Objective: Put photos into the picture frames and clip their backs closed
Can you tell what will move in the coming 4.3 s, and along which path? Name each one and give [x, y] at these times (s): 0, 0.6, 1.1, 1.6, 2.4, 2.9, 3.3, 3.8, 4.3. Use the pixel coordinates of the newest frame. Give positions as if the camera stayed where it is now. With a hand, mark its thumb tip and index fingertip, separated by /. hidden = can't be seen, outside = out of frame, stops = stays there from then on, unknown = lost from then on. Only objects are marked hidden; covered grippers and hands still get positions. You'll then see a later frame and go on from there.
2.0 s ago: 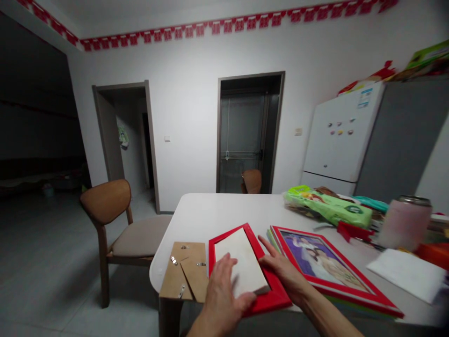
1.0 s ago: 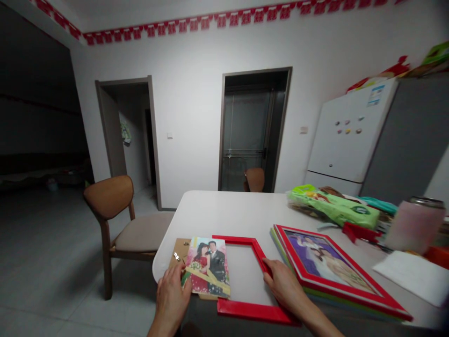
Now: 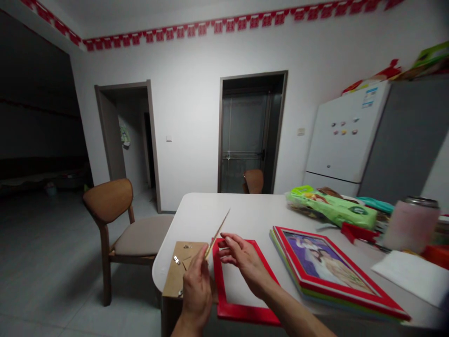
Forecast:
brown backing board with clips: [182, 268] [182, 268] [182, 268] [190, 265] [246, 271] [249, 275] [247, 276] [242, 278] [237, 276]
photo of couple in red dress and dark suit: [217, 234] [255, 267] [245, 272] [246, 275] hidden hidden hidden hidden hidden
left hand: [208, 265]/[211, 248] [216, 276]/[212, 262] [232, 313]/[234, 285] [177, 299]/[179, 272] [238, 307]/[238, 293] [252, 329]/[242, 291] [251, 326]/[237, 283] outside/[238, 290] outside/[239, 290]
right hand: [225, 242]/[221, 239] [264, 253]/[252, 241] [253, 258]/[252, 258] [194, 291]/[195, 271] [261, 291]/[250, 277] [261, 272]/[256, 270] [263, 273]/[257, 274] [232, 252]/[230, 255] [234, 246]/[234, 249]

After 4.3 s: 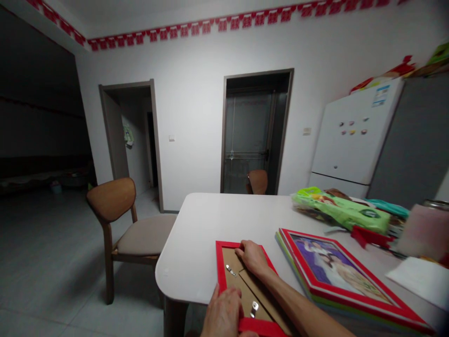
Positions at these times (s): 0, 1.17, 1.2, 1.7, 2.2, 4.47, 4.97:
red picture frame (red-dress couple photo): [250, 285] [252, 285] [251, 285] [251, 284] [253, 283] [338, 259] [246, 222]
photo of couple in red dress and dark suit: hidden hidden hidden hidden hidden [337, 255] [245, 220]
red picture frame (purple wedding photo): [338, 271] [338, 271] [338, 271] [338, 271] [338, 271] [367, 293] [256, 238]
green picture frame: [333, 309] [333, 309] [333, 309] [333, 309] [333, 309] [365, 309] [255, 246]
left hand: outside/[244, 294] outside/[244, 302] outside/[244, 303] outside/[243, 296] [249, 336]/[243, 294] unknown
right hand: [238, 248]/[239, 251] [232, 270]/[229, 279] [234, 272]/[229, 279] [263, 319]/[255, 327] [256, 308]/[246, 311] [384, 279]/[369, 283] [261, 228]/[254, 230]

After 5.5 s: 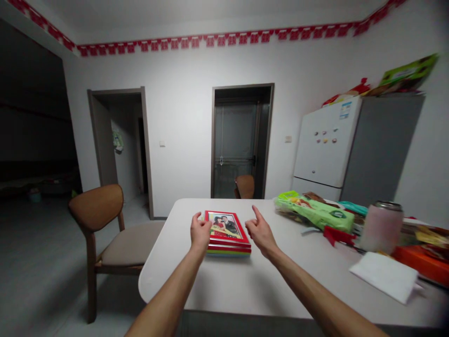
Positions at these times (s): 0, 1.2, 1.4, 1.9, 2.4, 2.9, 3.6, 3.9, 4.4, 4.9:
red picture frame (red-dress couple photo): [226, 227] [224, 227] [225, 232] [262, 276] [248, 308] [240, 298] [235, 296] [234, 297] stops
brown backing board with clips: hidden hidden hidden [260, 278] [246, 306] [239, 297] [231, 292] [230, 293] [234, 295] [232, 298]
right hand: [247, 224]/[254, 207] [226, 237]/[226, 232] [231, 256]/[226, 247] [282, 262]/[262, 253] [264, 297]/[252, 281] [260, 289]/[251, 278] [246, 320]/[234, 309] [235, 318]/[231, 319] [215, 276]/[216, 279] [226, 263]/[225, 262]

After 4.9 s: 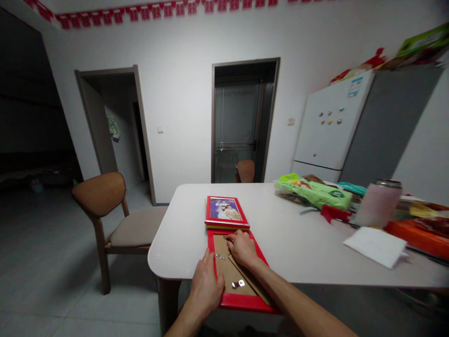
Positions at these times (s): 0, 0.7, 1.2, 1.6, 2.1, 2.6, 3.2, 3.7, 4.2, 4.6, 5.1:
red picture frame (red-dress couple photo): [239, 268] [239, 268] [248, 277] [243, 270] [248, 268] [249, 266] [248, 273] stops
brown backing board with clips: [236, 266] [237, 263] [218, 255] [187, 263] [181, 262] stops
photo of couple in red dress and dark suit: hidden hidden [248, 289] [239, 266] [244, 264] [224, 230] [213, 262] [214, 263] [220, 253] [253, 266] [241, 264]
left hand: [219, 273]/[214, 251] [223, 271]/[220, 253] [203, 248]/[200, 236] [176, 254]/[174, 245] [219, 274]/[215, 252] [224, 259]/[227, 237] [193, 274]/[194, 260] [215, 293]/[215, 264] [211, 249]/[212, 239] [232, 290]/[226, 263] [240, 305]/[231, 272]
right hand: [228, 239]/[228, 238] [240, 265]/[234, 255] [219, 251]/[216, 241] [251, 252]/[249, 242] [263, 252]/[261, 238] [259, 249]/[257, 234] [263, 254]/[261, 253] [230, 255]/[226, 249] [232, 244]/[227, 242] [260, 251]/[250, 239] [252, 250]/[254, 248]

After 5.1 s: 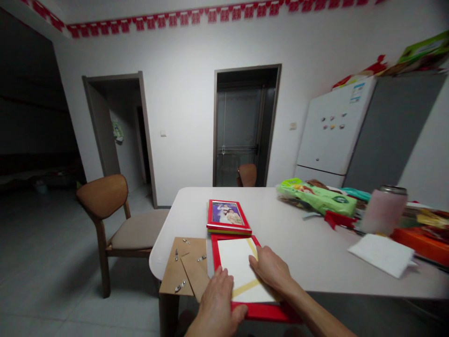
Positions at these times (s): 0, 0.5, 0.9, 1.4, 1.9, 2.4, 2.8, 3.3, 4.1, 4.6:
red picture frame (red-dress couple photo): [248, 276] [248, 276] [248, 276] [248, 276] [251, 279] [260, 280] [250, 273] [248, 272] [246, 273] [242, 274]
brown backing board with clips: [186, 266] [191, 262] [206, 259] [245, 268] [249, 267] [256, 276] [248, 270] [247, 271] [244, 268] [238, 267]
photo of couple in red dress and dark suit: [243, 270] [248, 266] [248, 266] [248, 266] [223, 251] hidden hidden hidden hidden hidden
left hand: [242, 312]/[233, 278] [171, 289]/[175, 265] [193, 291]/[197, 266] [243, 301]/[237, 276] [246, 298]/[231, 262] [235, 294]/[223, 260] [252, 332]/[243, 284] [249, 328]/[240, 282] [246, 322]/[240, 282] [245, 322]/[240, 281]
right hand: [254, 256]/[257, 254] [199, 272]/[201, 263] [218, 277]/[212, 258] [263, 286]/[251, 272] [270, 277]/[259, 260] [274, 289]/[260, 278] [260, 271]/[253, 265] [263, 266]/[258, 269] [237, 264]/[230, 260] [229, 265]/[222, 267]

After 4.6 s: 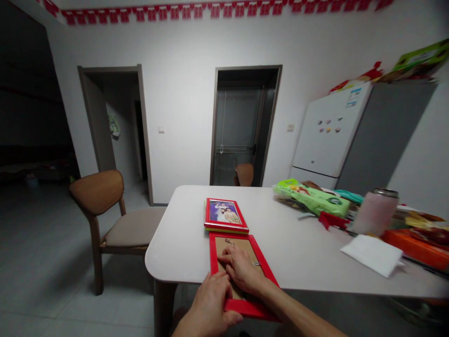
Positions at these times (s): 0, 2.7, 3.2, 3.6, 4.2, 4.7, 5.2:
red picture frame (red-dress couple photo): [241, 272] [291, 241] [293, 244] stops
red picture frame (purple wedding photo): [225, 213] [225, 213] [225, 210] [230, 233] [247, 274] [241, 273] [236, 270]
left hand: [241, 320]/[237, 280] [283, 263]/[282, 250] [225, 228]/[224, 228] [223, 233]/[224, 228] [264, 313]/[273, 291] [238, 324]/[227, 281] [238, 324]/[229, 287]
right hand: [226, 263]/[219, 265] [317, 247]/[308, 243] [239, 227]/[236, 221] [235, 244]/[232, 233] [264, 267]/[254, 259] [257, 265]/[249, 262] [245, 294]/[235, 293]

